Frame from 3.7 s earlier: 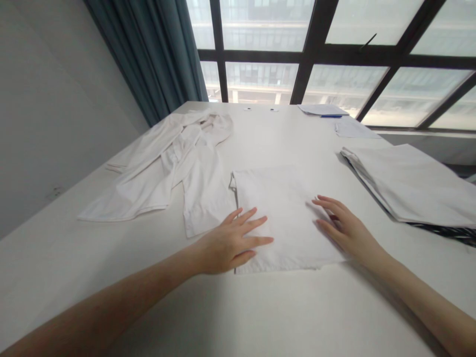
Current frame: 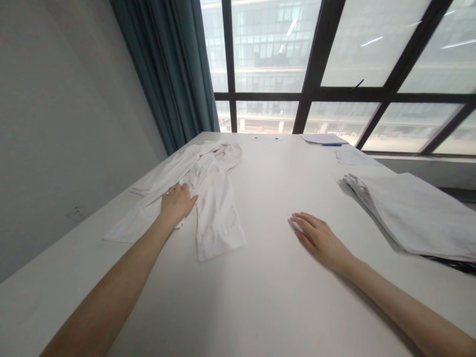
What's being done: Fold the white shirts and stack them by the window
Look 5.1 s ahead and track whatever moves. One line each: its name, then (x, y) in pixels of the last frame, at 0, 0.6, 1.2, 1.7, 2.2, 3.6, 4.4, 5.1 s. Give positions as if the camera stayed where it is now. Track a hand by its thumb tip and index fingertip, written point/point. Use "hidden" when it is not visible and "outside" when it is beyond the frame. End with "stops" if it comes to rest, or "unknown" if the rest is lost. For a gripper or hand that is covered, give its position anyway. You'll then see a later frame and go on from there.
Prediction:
white long-sleeved button-up shirt: (190, 185) (195, 198) (195, 203) (204, 194) (215, 199) (223, 202) (224, 202) (228, 203)
left hand: (196, 194)/(186, 189) (204, 176)/(203, 181) (225, 202)/(220, 201) (187, 171)/(190, 172) (207, 190)/(208, 191) (191, 193)/(180, 187) (201, 186)/(197, 173) (239, 211)/(244, 200)
right hand: (297, 233)/(288, 222) (283, 242)/(273, 231) (251, 248)/(242, 238) (295, 216)/(288, 211) (363, 196)/(352, 195) (411, 175)/(404, 171) (287, 224)/(270, 212) (287, 224)/(270, 207)

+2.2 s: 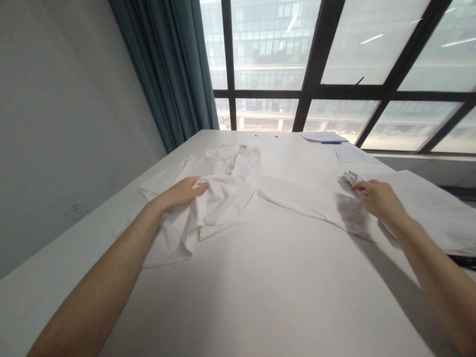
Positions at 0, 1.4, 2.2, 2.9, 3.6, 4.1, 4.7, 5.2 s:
white long-sleeved button-up shirt: (216, 195) (223, 198) (225, 199) (229, 198) (237, 201) (243, 199) stops
left hand: (207, 186)/(208, 188) (191, 190)/(180, 185) (201, 183)/(196, 170) (240, 207)/(244, 197) (229, 195)/(231, 185) (244, 222)/(246, 218) (232, 248)/(247, 223) (239, 210)/(235, 218)
right hand: (362, 192)/(352, 191) (410, 172)/(402, 167) (287, 220)/(270, 208) (287, 221)/(270, 203) (309, 197)/(308, 197) (307, 214)/(293, 211) (295, 206)/(295, 211) (304, 199)/(305, 200)

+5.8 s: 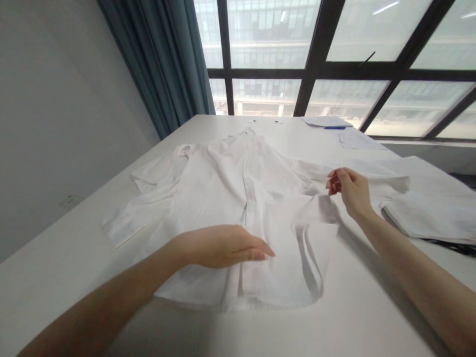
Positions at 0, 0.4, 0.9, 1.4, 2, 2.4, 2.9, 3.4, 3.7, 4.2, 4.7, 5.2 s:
left hand: (267, 258)/(276, 262) (229, 204)/(231, 189) (227, 201)/(230, 189) (227, 200)/(230, 190) (225, 202)/(229, 189) (216, 204)/(220, 193) (189, 172)/(193, 167) (184, 152)/(185, 155) (183, 145)/(185, 147) (222, 177)/(223, 177) (186, 167)/(178, 160) (121, 137)/(125, 131)
right hand: (335, 170)/(329, 178) (309, 194)/(309, 195) (331, 189)/(325, 185) (311, 247)/(287, 216) (279, 259)/(264, 234) (283, 273)/(263, 249) (286, 226)/(272, 224) (287, 199)/(280, 192) stops

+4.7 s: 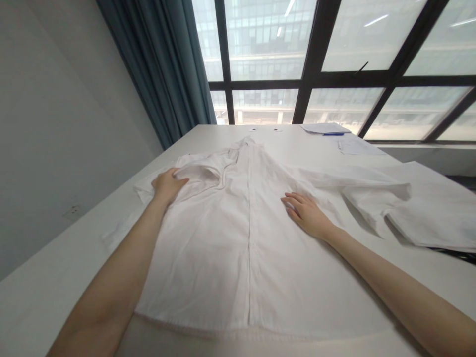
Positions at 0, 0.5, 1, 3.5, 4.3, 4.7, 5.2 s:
left hand: (188, 178)/(180, 170) (126, 152)/(130, 145) (194, 167)/(193, 161) (230, 191)/(232, 181) (230, 191)/(232, 181) (237, 196)/(239, 184) (252, 204)/(253, 191)
right hand: (287, 208)/(282, 201) (288, 209)/(282, 201) (288, 209)/(281, 201) (419, 156)/(464, 137) (317, 193)/(310, 185) (326, 195)/(317, 193) (284, 209)/(278, 197)

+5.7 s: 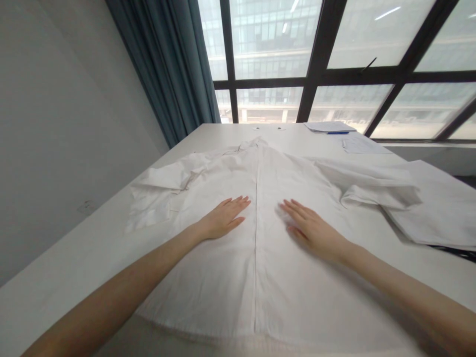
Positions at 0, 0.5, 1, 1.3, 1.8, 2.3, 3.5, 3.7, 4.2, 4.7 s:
left hand: (243, 218)/(250, 204) (247, 222)/(254, 208) (229, 266)/(236, 231) (222, 265)/(228, 233) (237, 341)/(263, 287) (210, 155)/(216, 155) (246, 166)/(246, 157) (247, 170)/(246, 162) (246, 168)/(248, 164) (241, 161)/(241, 156)
right hand: (290, 227)/(280, 207) (277, 301)/(250, 283) (320, 256)/(311, 227) (334, 250)/(323, 230) (315, 307)/(290, 271) (321, 175)/(312, 176) (325, 155)/(323, 154) (310, 152)/(308, 147) (274, 156)/(274, 158) (266, 170)/(266, 156)

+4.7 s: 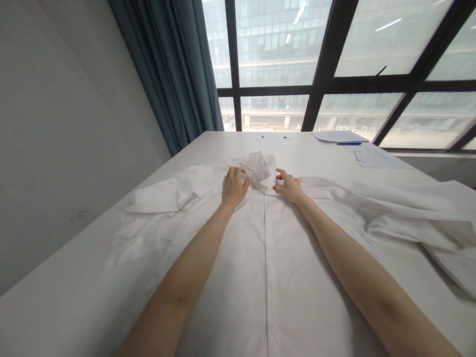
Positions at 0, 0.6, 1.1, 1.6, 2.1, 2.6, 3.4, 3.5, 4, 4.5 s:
white long-sleeved button-up shirt: (266, 251) (266, 253) (266, 254) (267, 255) (266, 252) (266, 242) (267, 241) stops
left hand: (247, 177)/(246, 171) (249, 175)/(236, 158) (242, 172)/(232, 163) (255, 180)/(260, 175) (243, 176)/(235, 160) (252, 168)/(248, 154) (256, 182)/(254, 173) (254, 180)/(251, 172) (252, 179)/(250, 174) (250, 178)/(250, 173)
right hand: (274, 187)/(274, 170) (277, 169)/(274, 167) (281, 171)/(279, 170) (281, 176)/(282, 177) (283, 168)/(285, 171) (283, 161)/(288, 146) (336, 177)/(337, 180) (342, 178)/(342, 182) (286, 165)/(289, 160) unknown

